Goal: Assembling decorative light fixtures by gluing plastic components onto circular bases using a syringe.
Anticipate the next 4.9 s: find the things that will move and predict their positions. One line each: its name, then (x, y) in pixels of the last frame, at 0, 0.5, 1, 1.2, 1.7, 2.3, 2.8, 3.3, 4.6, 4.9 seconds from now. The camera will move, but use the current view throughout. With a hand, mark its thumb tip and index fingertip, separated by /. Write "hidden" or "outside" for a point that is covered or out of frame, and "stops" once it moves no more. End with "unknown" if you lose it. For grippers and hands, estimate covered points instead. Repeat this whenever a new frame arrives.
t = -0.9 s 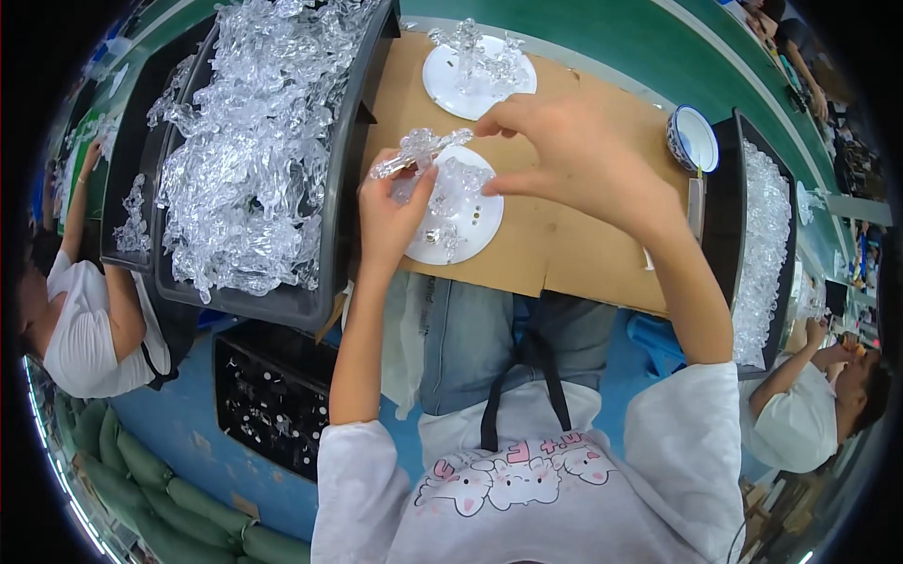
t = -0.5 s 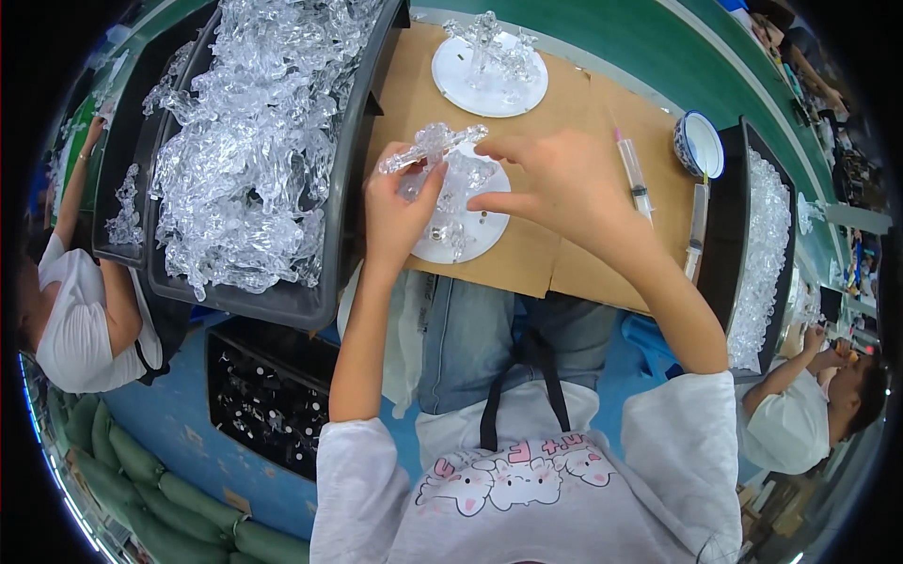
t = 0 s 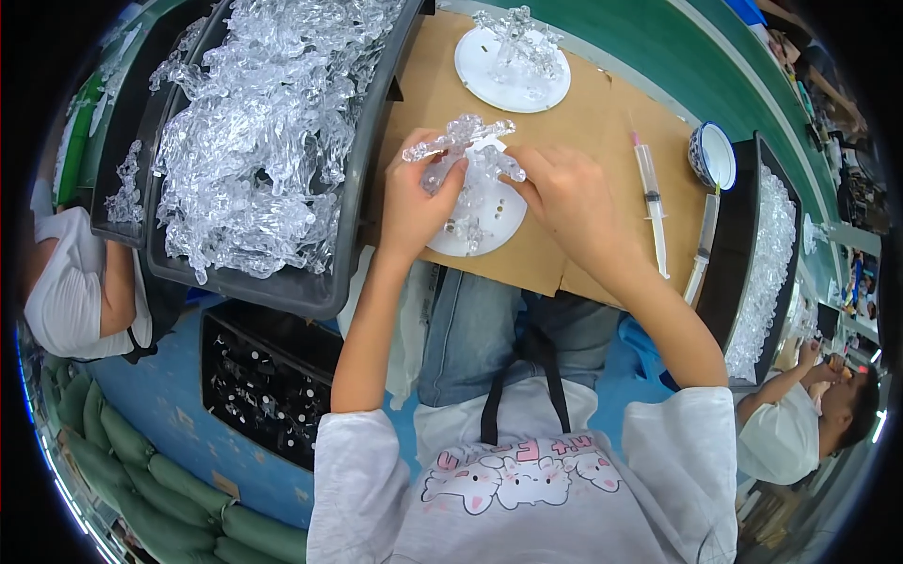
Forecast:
white round base with clear plastic ornament: (473, 197) (482, 205) (564, 246) (585, 272) (453, 199) (475, 181) (479, 177) (479, 177) (456, 181) (469, 179)
small clear plastic piece: hidden hidden hidden hidden hidden (746, 294) (565, 256) (529, 248) (491, 196) (499, 197)
left hand: (462, 163)/(457, 144) (453, 190)/(462, 170) (515, 265)/(519, 252) (523, 276)/(509, 256) (397, 174)/(394, 148) (421, 176)/(407, 145) (503, 275)/(498, 235) (513, 265)/(514, 241) (487, 247)/(482, 207) (489, 241)/(492, 209)
right hand: (508, 182)/(513, 161) (574, 223)/(589, 178) (656, 310)/(671, 284) (642, 292)/(659, 258) (746, 311)/(758, 295) (741, 288)/(747, 277) (585, 281)/(579, 258) (570, 254)/(561, 226) (508, 204)/(504, 187) (539, 208)/(541, 183)

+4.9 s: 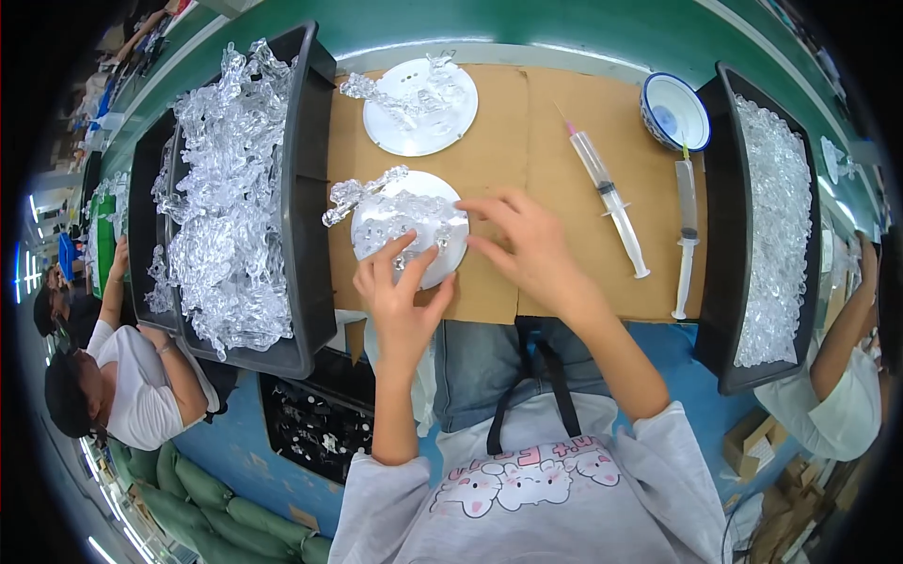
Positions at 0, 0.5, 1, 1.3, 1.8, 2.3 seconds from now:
white round base with clear plastic ornament: (409, 230) (403, 241) (415, 266) (425, 273) (428, 282) (423, 287)
small clear plastic piece: (440, 238) (429, 246) (440, 279) (450, 287) (454, 301) (449, 307)
syringe with pink needle: (608, 196) (596, 191) (589, 344) (592, 349) (601, 379) (598, 386)
left hand: (444, 281)/(432, 254) (431, 290)/(419, 257) (440, 325)/(426, 294) (451, 337)/(435, 304) (455, 352)/(435, 319) (451, 357)/(429, 324)
right hand: (476, 240)/(469, 215) (604, 240)/(599, 204) (635, 377)/(616, 357) (651, 389)/(624, 372) (679, 428)/(633, 417) (677, 438)/(634, 428)

